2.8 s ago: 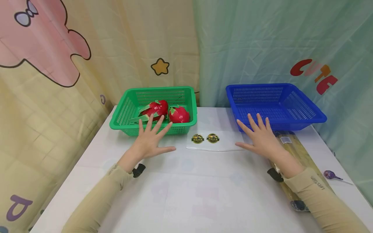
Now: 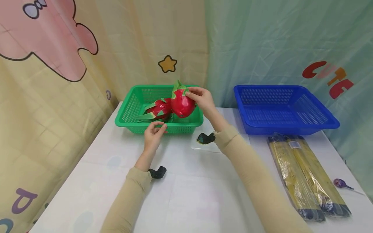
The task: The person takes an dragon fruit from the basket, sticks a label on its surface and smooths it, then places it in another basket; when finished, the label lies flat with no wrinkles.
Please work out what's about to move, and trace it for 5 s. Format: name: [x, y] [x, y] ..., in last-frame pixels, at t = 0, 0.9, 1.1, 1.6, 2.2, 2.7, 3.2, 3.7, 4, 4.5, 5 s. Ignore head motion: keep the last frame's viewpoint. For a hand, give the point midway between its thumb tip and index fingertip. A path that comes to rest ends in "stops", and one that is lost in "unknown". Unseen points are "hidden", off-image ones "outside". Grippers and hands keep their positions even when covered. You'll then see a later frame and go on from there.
red dragon fruit: [182, 104] [206, 157] [206, 154] [206, 158] [205, 160] stops
left hand: [163, 125] [202, 154] [202, 155] [201, 160] [197, 158] [195, 158] [191, 144] [194, 146] [194, 146] [194, 147] [198, 152]
right hand: [185, 91] [207, 146] [208, 146] [211, 154] [211, 155] [212, 153] [221, 132] [219, 136] [220, 136] [221, 136] [223, 133]

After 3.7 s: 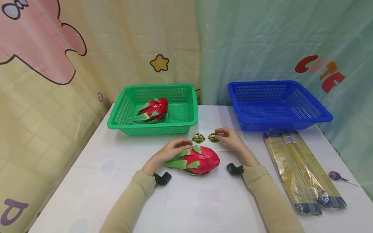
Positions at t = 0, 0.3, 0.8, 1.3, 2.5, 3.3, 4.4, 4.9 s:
black and gold label sticker: [214, 137] [214, 137] [214, 138] [215, 134] [206, 154] stops
left hand: [189, 146] [189, 146] [189, 147] [193, 151] [197, 149] [203, 149] [199, 143] [198, 143]
right hand: [214, 135] [215, 134] [216, 135] [218, 131] [204, 150] [199, 145] [200, 144] [205, 140]

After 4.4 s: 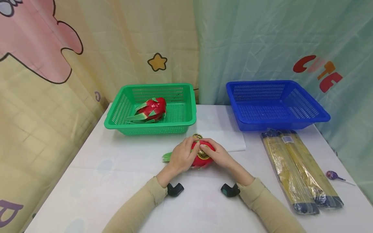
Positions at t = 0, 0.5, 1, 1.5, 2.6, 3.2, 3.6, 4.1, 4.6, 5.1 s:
left hand: [197, 143] [196, 143] [201, 150] [199, 150] [199, 152] [196, 144] [196, 143] [198, 146] [199, 148] [201, 155]

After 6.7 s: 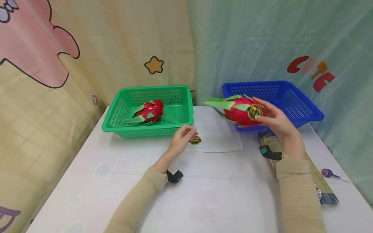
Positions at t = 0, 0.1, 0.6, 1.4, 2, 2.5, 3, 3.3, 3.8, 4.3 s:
red dragon fruit: [242, 111] [252, 96] [252, 107] [249, 111] stops
red dragon fruit: [150, 111] [150, 111] [150, 111] [150, 111] [150, 111] [151, 111] [152, 111] [152, 111] [150, 99] [189, 117]
black and gold label sticker: [255, 113] [262, 97] [254, 107] [251, 110] [248, 112] stops
left hand: [196, 131] [211, 132] [236, 119] unknown
right hand: [254, 107] [262, 94] [257, 101] [234, 98] [193, 118] [191, 121] [191, 121] [191, 121] [192, 119] [207, 110]

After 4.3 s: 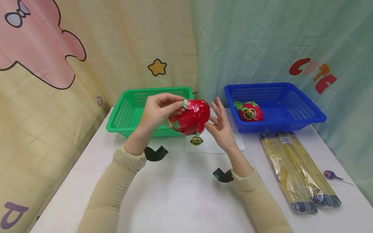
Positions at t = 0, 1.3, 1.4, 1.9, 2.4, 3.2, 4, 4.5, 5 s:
red dragon fruit: [190, 116] [201, 162] stops
left hand: [181, 101] [199, 160] [200, 161] [200, 161] [183, 144] [187, 150] stops
right hand: [209, 111] [211, 157] [212, 159] [213, 159] [218, 131] [202, 133] [199, 138] stops

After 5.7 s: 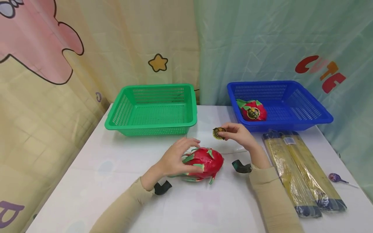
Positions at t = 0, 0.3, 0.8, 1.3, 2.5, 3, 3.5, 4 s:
red dragon fruit: [203, 163] [203, 159] [201, 156] [201, 156] [203, 155] [203, 156] [203, 157] [206, 153]
black and gold label sticker: [219, 133] [221, 144] [214, 153] [214, 155] [212, 153] [211, 155] [211, 155] [209, 153]
left hand: [200, 157] [205, 159] [202, 154] [202, 154] [206, 153] [206, 153] [205, 154] [203, 146]
right hand: [218, 134] [221, 142] [216, 150] [215, 154] [208, 148] [208, 148] [209, 145] [207, 143]

